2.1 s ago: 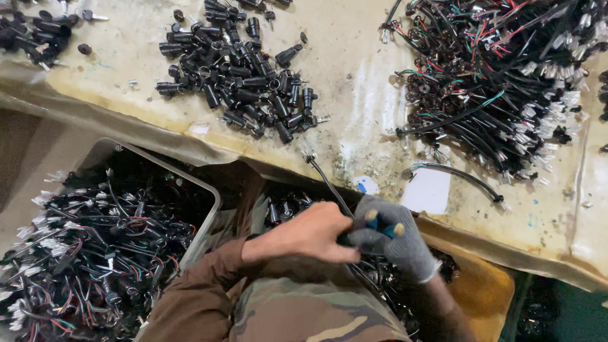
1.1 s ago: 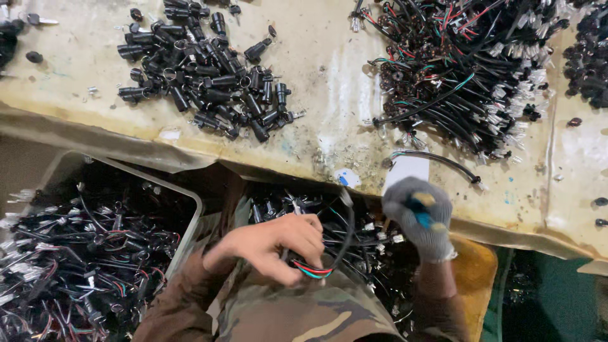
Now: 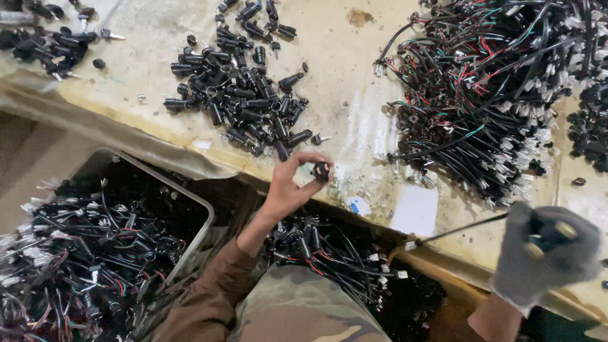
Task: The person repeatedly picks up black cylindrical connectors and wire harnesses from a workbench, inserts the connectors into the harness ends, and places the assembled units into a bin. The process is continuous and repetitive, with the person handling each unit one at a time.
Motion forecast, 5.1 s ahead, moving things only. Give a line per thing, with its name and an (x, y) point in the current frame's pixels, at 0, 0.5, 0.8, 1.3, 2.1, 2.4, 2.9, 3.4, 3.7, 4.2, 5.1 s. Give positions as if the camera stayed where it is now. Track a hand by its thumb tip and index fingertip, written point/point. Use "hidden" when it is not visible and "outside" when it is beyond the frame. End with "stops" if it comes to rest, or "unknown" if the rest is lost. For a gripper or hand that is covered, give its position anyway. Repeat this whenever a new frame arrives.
blue-handled pliers: (548, 237) (366, 192) (360, 188) (372, 187) (428, 260) (414, 270) (396, 146) (350, 185) (353, 192) (357, 198) (404, 253)
black cylindrical connector: (321, 172) (318, 200) (331, 193) (336, 216) (343, 258) (343, 280) hidden hidden hidden hidden hidden
black wire harness: (461, 229) (368, 142) (370, 136) (378, 143) (347, 205) (350, 217) (348, 258) hidden hidden hidden hidden
black cylindrical connector: (300, 138) (300, 138) (300, 138) (300, 138) (300, 138) (300, 138) (300, 138) (296, 143) (308, 145) (340, 209) (337, 232)
black wire harness: hidden hidden hidden hidden hidden hidden hidden (405, 164) (408, 172) (405, 173) (374, 195)
left hand: (326, 178)/(319, 157) (317, 202)/(326, 205) (333, 214)/(339, 207) (343, 235)/(349, 223) (346, 273)/(347, 258) (355, 296)/(357, 280) (312, 284)/(325, 266) (293, 153)/(291, 139) (311, 155)/(304, 143) (342, 236)/(350, 217) (345, 251)/(346, 236)
right hand: (505, 204)/(524, 208) (357, 194)/(366, 186) (365, 199)/(361, 179) (365, 192)/(374, 185) (406, 259)/(390, 255) (400, 268)/(381, 272) (400, 143)/(406, 138) (361, 173)/(362, 169) (348, 197)/(355, 182) (352, 199)/(360, 191) (357, 241)/(368, 230)

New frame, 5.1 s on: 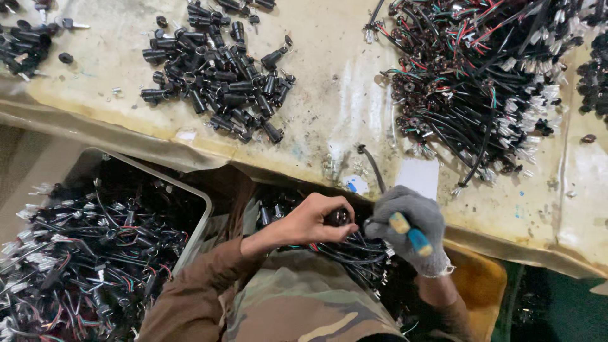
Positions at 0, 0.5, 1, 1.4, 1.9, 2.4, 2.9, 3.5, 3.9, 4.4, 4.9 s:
blue-handled pliers: (410, 234) (391, 221) (425, 240) (532, 98) (593, 84) (493, 97) (465, 141) (359, 149) (359, 154) (362, 219) (421, 224)
black cylindrical connector: (338, 218) (342, 220) (356, 260) hidden hidden hidden hidden hidden hidden hidden hidden
black wire harness: (377, 174) (367, 171) (373, 194) (361, 249) hidden hidden hidden hidden hidden hidden hidden
black cylindrical connector: (273, 132) (273, 132) (273, 132) (273, 132) (273, 132) (282, 133) (284, 131) (328, 171) (336, 189) (336, 225) (348, 260)
black wire harness: hidden hidden hidden hidden hidden hidden (454, 106) (424, 143) (418, 139) (356, 163) (381, 188)
left hand: (349, 232)/(349, 217) (351, 232)/(347, 219) (366, 272)/(362, 258) (314, 269)/(335, 257) (298, 192)/(314, 171) (280, 154)/(293, 138) (278, 139)/(289, 121) (314, 159)/(335, 165) (337, 189)/(342, 185) (342, 233)/(339, 218) (356, 270)/(356, 253)
right hand: (361, 223)/(371, 211) (362, 220)/(375, 213) (415, 241)/(392, 248) (503, 93)/(509, 105) (574, 69)/(571, 76) (484, 100)/(499, 101) (458, 113)/(461, 112) (358, 156)/(364, 139) (354, 160)/(365, 150) (343, 221)/(348, 207) (435, 233)/(399, 244)

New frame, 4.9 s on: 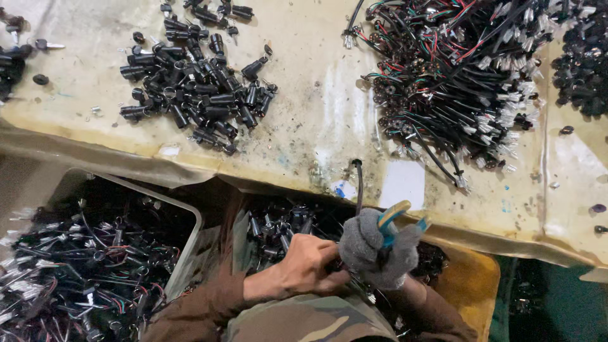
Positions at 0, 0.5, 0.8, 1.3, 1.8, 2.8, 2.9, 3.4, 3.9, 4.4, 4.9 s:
blue-handled pliers: (399, 224) (408, 170) (383, 134) (354, 164) (351, 173) (348, 205) (345, 214) (429, 246) (376, 151) (437, 109) (416, 122)
black cylindrical connector: (333, 265) (295, 260) hidden hidden hidden hidden hidden hidden hidden hidden hidden
black wire harness: (360, 190) (354, 238) (342, 250) hidden hidden hidden hidden hidden hidden hidden hidden
black cylindrical connector: hidden hidden hidden (249, 87) (297, 164) (313, 214) (313, 217) (339, 261) (303, 224) (307, 241) hidden
black wire harness: hidden hidden hidden (417, 175) (412, 166) (330, 161) (343, 164) (361, 199) (341, 179) (341, 190) (349, 194)
left hand: (343, 274)/(342, 256) (313, 276)/(329, 266) (302, 267)/(320, 247) (268, 109)/(257, 98) (285, 156)/(306, 157) (325, 236)/(321, 216) (326, 230)/(321, 212) (356, 274)/(357, 254) (315, 230)/(319, 216) (321, 247)/(324, 235) (331, 253)/(333, 240)
right hand: (413, 233)/(380, 246) (375, 165)/(383, 164) (381, 126)/(387, 117) (343, 165)/(356, 162) (348, 186)/(353, 165) (317, 219)/(327, 203) (318, 213)/(332, 203) (419, 261)/(394, 260) (371, 152)/(387, 151) (440, 130)/(454, 103) (420, 143)/(434, 119)

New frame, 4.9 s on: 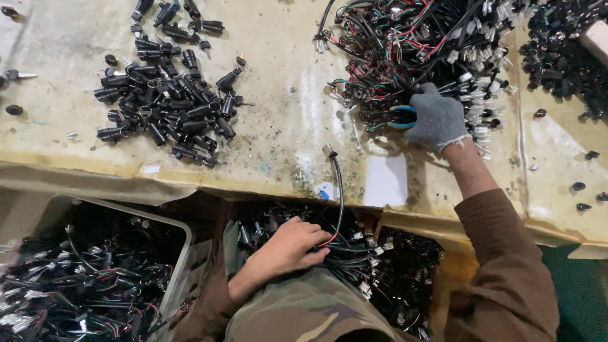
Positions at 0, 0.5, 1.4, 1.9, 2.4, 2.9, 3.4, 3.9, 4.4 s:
blue-handled pliers: (402, 117) (400, 169) (419, 127) (359, 92) (516, 45) (331, 166) (331, 166) (351, 217) (393, 220)
black wire harness: (341, 195) (348, 205) (331, 241) hidden hidden hidden hidden hidden hidden
bunch of wire harnesses: (418, 100) (412, 138) (413, 120) (429, 120) (415, 129) stops
black cylindrical connector: hidden hidden hidden (273, 104) (275, 108) (277, 134) (304, 189) (317, 220) (319, 228)
black wire harness: hidden hidden hidden hidden (485, 4) (371, 109) (360, 121) (359, 156) (351, 167)
left hand: (327, 255)/(328, 242) (328, 261)/(336, 249) (274, 175)/(265, 141) (267, 118)/(263, 102) (280, 118)/(274, 102) (283, 136)/(283, 127) (304, 180)/(313, 181) (331, 229)/(330, 216) (332, 236)/(329, 225)
right hand: (407, 137)/(419, 113) (409, 174)/(413, 162) (415, 134)/(431, 121) (368, 98)/(374, 89) (460, 46)/(475, 42) (330, 178)/(336, 163) (331, 172)/(334, 161) (329, 219)/(336, 204) (358, 225)/(364, 222)

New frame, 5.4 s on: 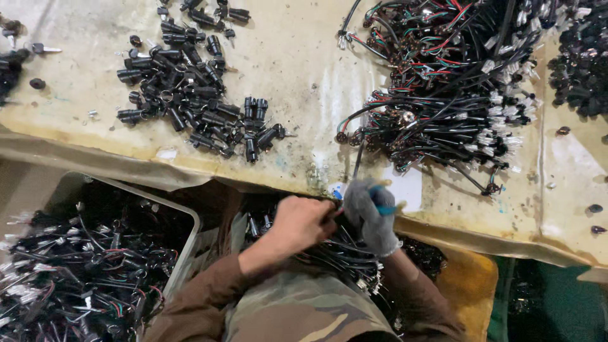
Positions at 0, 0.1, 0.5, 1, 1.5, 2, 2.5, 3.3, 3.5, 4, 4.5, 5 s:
blue-handled pliers: (383, 200) (382, 173) (381, 125) (367, 125) (342, 153) (332, 164) (418, 146) (365, 203) (406, 219) (396, 201) (386, 117) (329, 128)
black cylindrical connector: (328, 215) (290, 189) (279, 162) hidden hidden hidden hidden hidden hidden hidden hidden hidden
black wire harness: (358, 163) (344, 155) (320, 131) (330, 259) hidden hidden hidden hidden hidden hidden hidden hidden
black cylindrical connector: (251, 149) (251, 149) (251, 149) (251, 149) (239, 142) (272, 129) (298, 208) (320, 218) (340, 258) (309, 208) (254, 233) hidden
black wire harness: hidden hidden hidden hidden (403, 119) (408, 120) (437, 110) (386, 159) (397, 171) (358, 166) (312, 172) (342, 247)
left hand: (330, 223)/(330, 210) (299, 195)/(301, 176) (292, 161)/(299, 144) (289, 257)/(314, 261) (273, 147)/(266, 128) (279, 129)/(280, 117) (302, 188)/(314, 194) (337, 224)/(333, 211) (351, 258)/(348, 240) (320, 210)/(320, 194) (271, 232)/(288, 219) (305, 262)/(322, 246)
right hand: (362, 189)/(361, 196) (365, 160)/(371, 162) (376, 126)/(388, 117) (355, 138)/(363, 121) (328, 157)/(333, 149) (337, 174)/(337, 157) (381, 151)/(389, 149) (334, 208)/(351, 202) (420, 231)/(390, 230) (374, 193)/(375, 196) (379, 116)/(394, 111) (335, 124)/(338, 118)

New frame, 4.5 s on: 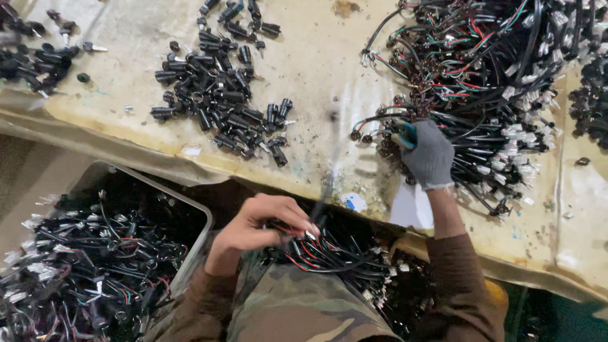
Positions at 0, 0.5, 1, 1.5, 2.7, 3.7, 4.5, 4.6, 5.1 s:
blue-handled pliers: (401, 135) (345, 142) (342, 156) (343, 139) (490, 117) (354, 231) (387, 256) (414, 227) (357, 172)
black wire harness: (328, 181) (352, 259) hidden hidden hidden hidden hidden hidden hidden
black cylindrical connector: (277, 155) (277, 155) (277, 153) (280, 160) (322, 198) (327, 236) (335, 262) (325, 258) hidden
black wire harness: hidden hidden (388, 120) (393, 115) (438, 103) (347, 173) (353, 200) (360, 216) hidden
left hand: (285, 235)/(303, 224) (314, 272)/(332, 257) (290, 161)/(275, 148) (288, 169)/(279, 149) (316, 191)/(329, 192) (335, 250)/(336, 234) (348, 278)/(350, 262) (331, 279)/(340, 269) (315, 233)/(331, 215)
right hand: (394, 134)/(409, 129) (352, 139)/(354, 133) (350, 160)/(346, 150) (350, 138)/(348, 130) (451, 108)/(450, 116) (335, 238)/(338, 222) (365, 258)/(364, 260) (380, 231)/(381, 233) (353, 177)/(360, 169)

